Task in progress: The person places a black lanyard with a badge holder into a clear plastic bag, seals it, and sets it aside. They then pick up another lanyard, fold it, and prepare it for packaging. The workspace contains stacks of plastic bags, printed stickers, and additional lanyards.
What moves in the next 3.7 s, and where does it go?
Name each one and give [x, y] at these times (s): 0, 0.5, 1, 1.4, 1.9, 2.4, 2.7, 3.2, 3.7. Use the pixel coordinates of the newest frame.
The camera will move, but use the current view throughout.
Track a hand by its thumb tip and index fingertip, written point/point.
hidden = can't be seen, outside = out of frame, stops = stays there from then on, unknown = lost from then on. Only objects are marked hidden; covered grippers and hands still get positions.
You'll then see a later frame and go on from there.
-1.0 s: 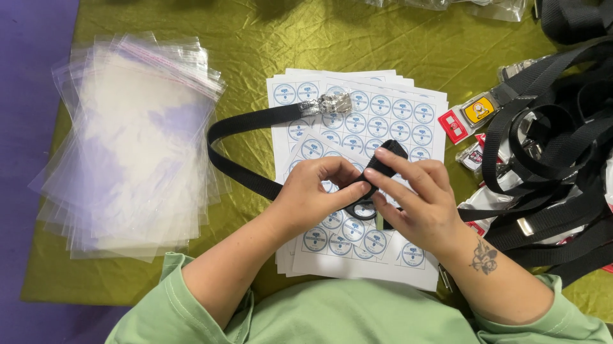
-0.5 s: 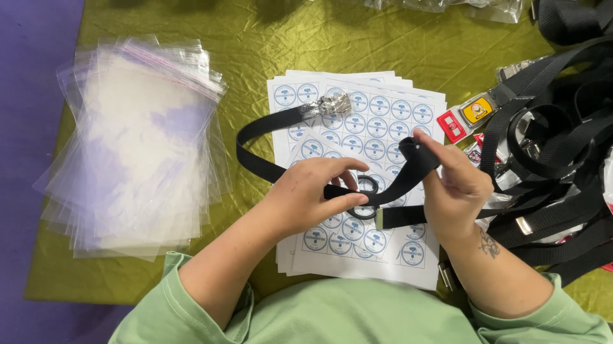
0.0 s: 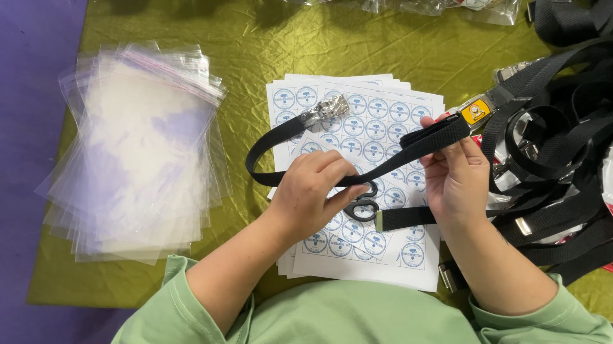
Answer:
black lanyard strap with plastic-wrapped metal end: [372, 175] [373, 171] [368, 177] [368, 174] [355, 167] [365, 171] [361, 154] [351, 169] [359, 161]
left hand: [362, 184]/[354, 178] [352, 178]/[368, 152] [368, 179]/[367, 156] [366, 179]/[363, 158] [352, 175]/[348, 159] [361, 179]/[366, 157] [337, 157]/[358, 136] [380, 201]/[377, 164] [370, 189]/[385, 187]
right hand: [445, 132]/[443, 120] [430, 149]/[418, 134] [411, 162]/[399, 145] [407, 163]/[396, 146] [383, 176]/[384, 144] [387, 175]/[383, 163] [402, 169]/[392, 162] [378, 185]/[369, 176] [397, 183]/[381, 169]

